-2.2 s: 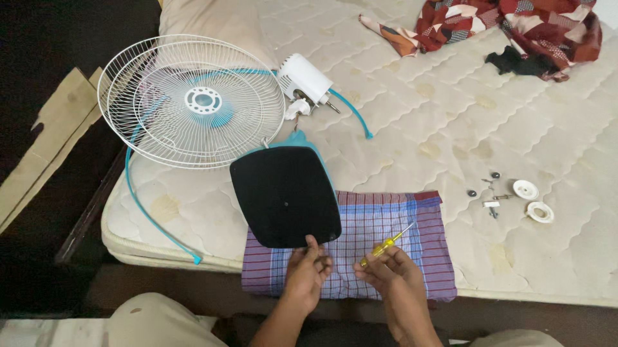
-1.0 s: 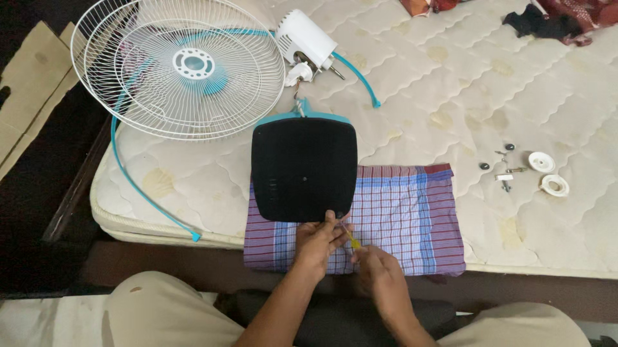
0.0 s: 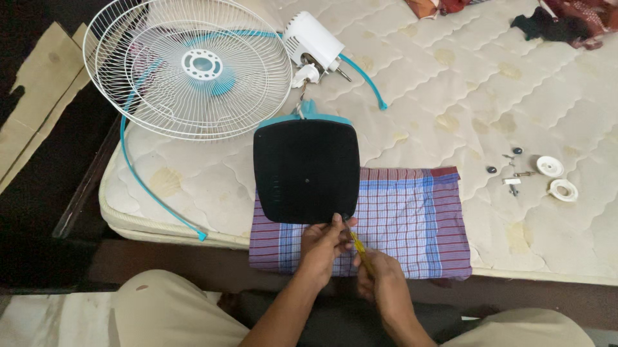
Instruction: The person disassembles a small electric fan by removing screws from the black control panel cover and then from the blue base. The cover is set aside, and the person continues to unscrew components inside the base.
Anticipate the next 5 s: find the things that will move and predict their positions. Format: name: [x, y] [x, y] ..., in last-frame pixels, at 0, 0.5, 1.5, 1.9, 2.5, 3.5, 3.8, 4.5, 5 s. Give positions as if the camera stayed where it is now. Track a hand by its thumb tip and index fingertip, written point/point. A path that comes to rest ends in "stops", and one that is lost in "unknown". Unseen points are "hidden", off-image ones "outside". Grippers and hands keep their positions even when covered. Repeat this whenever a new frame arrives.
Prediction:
yellow screwdriver: [358, 246] [349, 248] [353, 244] [351, 245] [350, 245] [352, 246] [351, 245] [353, 245] [375, 240]
left hand: [340, 214]/[347, 228] [340, 216]/[348, 225] [351, 223]/[346, 227] [351, 225]/[345, 231] [352, 226]/[345, 224] [356, 230]/[351, 234] [354, 228]/[353, 230] [353, 223]/[351, 228] [348, 225]/[343, 212]
right hand: [372, 250]/[357, 263] [356, 250]/[343, 264] [357, 247]/[344, 259] [364, 248]/[346, 264] [353, 257]/[342, 260] [351, 258]/[349, 257] [355, 259]/[345, 259] [367, 255]/[354, 258] [390, 246]/[374, 253]

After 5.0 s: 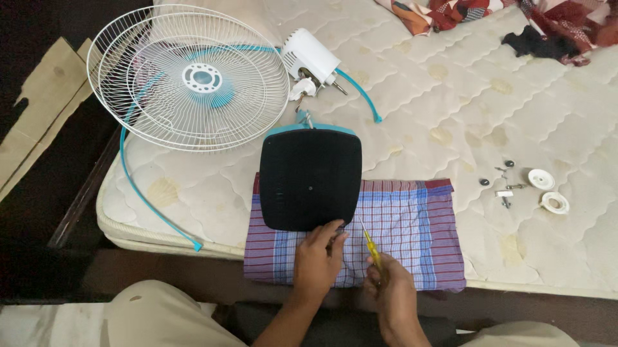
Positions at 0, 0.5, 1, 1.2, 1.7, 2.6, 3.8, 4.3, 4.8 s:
yellow screwdriver: [372, 249] [373, 247] [369, 247] [367, 248] [365, 243] [377, 247] [381, 248] [387, 248] [388, 248]
black rubber foot: [341, 228] [341, 232] [341, 235] hidden hidden hidden [361, 241] [367, 243] [369, 244]
left hand: [345, 234]/[340, 221] [350, 232]/[340, 222] [349, 227]/[336, 232] [346, 225]/[341, 241] [346, 222]/[349, 231] [345, 222]/[353, 231] [366, 246]/[365, 237] [368, 252]/[369, 240] [371, 252]/[370, 242]
right hand: [386, 255]/[371, 262] [385, 254]/[369, 263] [382, 253]/[367, 266] [380, 252]/[365, 265] [365, 250]/[356, 253] [369, 242]/[356, 250] [364, 246]/[361, 239] [373, 245]/[367, 248] [376, 244]/[371, 251]

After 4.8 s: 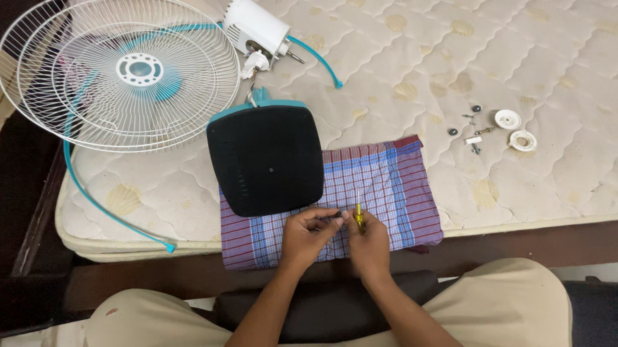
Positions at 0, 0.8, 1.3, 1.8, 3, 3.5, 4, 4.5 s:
yellow screwdriver: [358, 215] [401, 189] [468, 156] [488, 150] [495, 147] stops
black rubber foot: [338, 214] [395, 177] [432, 152] hidden hidden [460, 122] [447, 100] [448, 96]
left hand: [341, 221]/[339, 212] [388, 201]/[390, 189] [452, 148]/[447, 145] [470, 136]/[469, 132] [477, 114]/[478, 107] [465, 135]/[465, 119] [449, 105]/[450, 97] [453, 107]/[455, 112]
right hand: [345, 213]/[342, 220] [392, 193]/[399, 190] [453, 151]/[446, 146] [479, 142]/[472, 132] [488, 138]/[475, 135] stops

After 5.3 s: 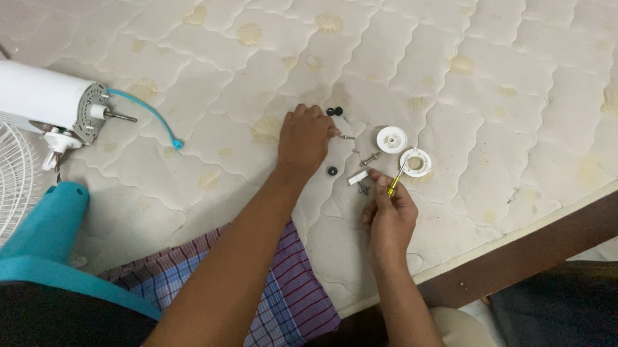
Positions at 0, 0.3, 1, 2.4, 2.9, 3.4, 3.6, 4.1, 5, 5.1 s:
yellow screwdriver: [393, 186] [392, 186] [391, 187] [395, 190] [381, 197] [232, 257] [179, 303] [174, 336] [180, 336] [191, 327]
black base cover: [60, 316] [60, 316] [60, 316] [60, 316] [60, 316] [60, 316] [58, 309] [97, 273] [94, 292] [98, 288]
blue fan base: [39, 267] [39, 267] [39, 267] [39, 267] [39, 267] [39, 267] outside [20, 225] outside outside
white round plastic cap: [391, 140] [391, 140] [391, 140] [399, 142] [385, 154] stops
left hand: [339, 130]/[332, 130] [328, 109]/[328, 102] [324, 132]/[326, 128] [384, 150]/[383, 137] [277, 205]/[270, 178] outside outside outside outside outside
right hand: [381, 176]/[367, 175] [381, 177]/[367, 176] [380, 178]/[367, 176] [384, 182]/[374, 182] [367, 190]/[359, 192] [227, 276]/[219, 260] [173, 319]/[165, 304] [135, 346]/[150, 304] outside/[161, 309] outside/[172, 306]

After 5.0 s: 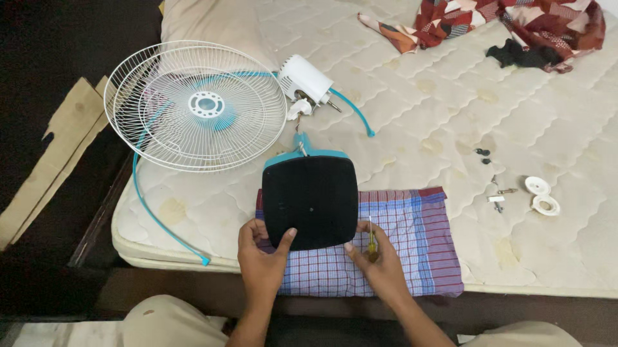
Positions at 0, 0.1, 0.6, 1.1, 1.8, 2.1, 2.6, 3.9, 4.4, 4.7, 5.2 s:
yellow screwdriver: [372, 246] [374, 246] [378, 248] [386, 234] [458, 237] [510, 232] [518, 213] [441, 219] [379, 257] [370, 267] [354, 256]
black base cover: [310, 203] [311, 202] [316, 213] [351, 228] [378, 250] [414, 220] [441, 166] [443, 133] stops
blue fan base: [307, 153] [308, 153] [310, 189] [310, 189] [310, 189] [310, 189] [310, 189] [310, 189] [306, 209] [341, 209] [358, 201]
left hand: [293, 230]/[266, 224] [293, 229]/[266, 223] [293, 234]/[267, 231] [329, 270]/[312, 255] [340, 277]/[351, 276] [359, 258]/[343, 254] [407, 196]/[384, 192] [307, 248]/[305, 241] [293, 249]/[268, 225] [312, 263]/[301, 246] [320, 260]/[304, 233]
right hand: [347, 246]/[356, 227] [349, 249]/[358, 231] [354, 247]/[358, 241] [378, 232]/[367, 230] [450, 230]/[442, 237] [497, 228]/[484, 226] [494, 201]/[490, 201] [430, 218]/[435, 198] [374, 267]/[366, 251] [374, 275]/[357, 265] [353, 268]/[347, 255]

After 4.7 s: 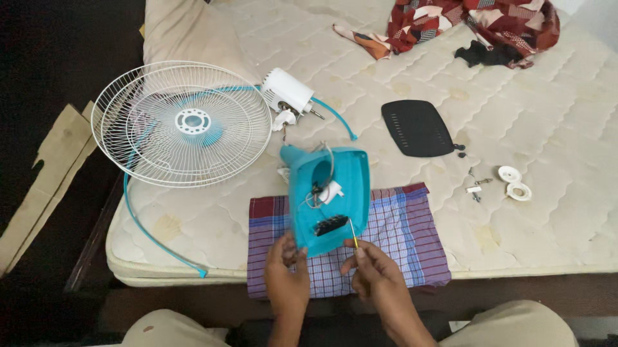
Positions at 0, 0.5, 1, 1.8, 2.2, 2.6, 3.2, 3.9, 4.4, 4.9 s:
yellow screwdriver: [356, 245] [343, 240] [342, 232] [323, 257] [323, 254] [325, 254] [320, 251] [326, 247] [372, 251] [352, 244]
blue fan base: [326, 196] [341, 185] [313, 193] stops
left hand: [304, 249]/[293, 235] [311, 244]/[294, 220] [301, 239]/[299, 218] [304, 232]/[303, 225] [304, 231]/[303, 225] [304, 231]/[303, 224] [304, 232]/[305, 224] stops
right hand: [360, 251]/[345, 246] [342, 250]/[336, 241] [342, 238]/[338, 237] [329, 248]/[317, 261] [331, 247]/[317, 258] [330, 248]/[318, 256] [323, 246]/[317, 258] [334, 248]/[322, 251] [372, 263]/[375, 241] [361, 248]/[353, 260]

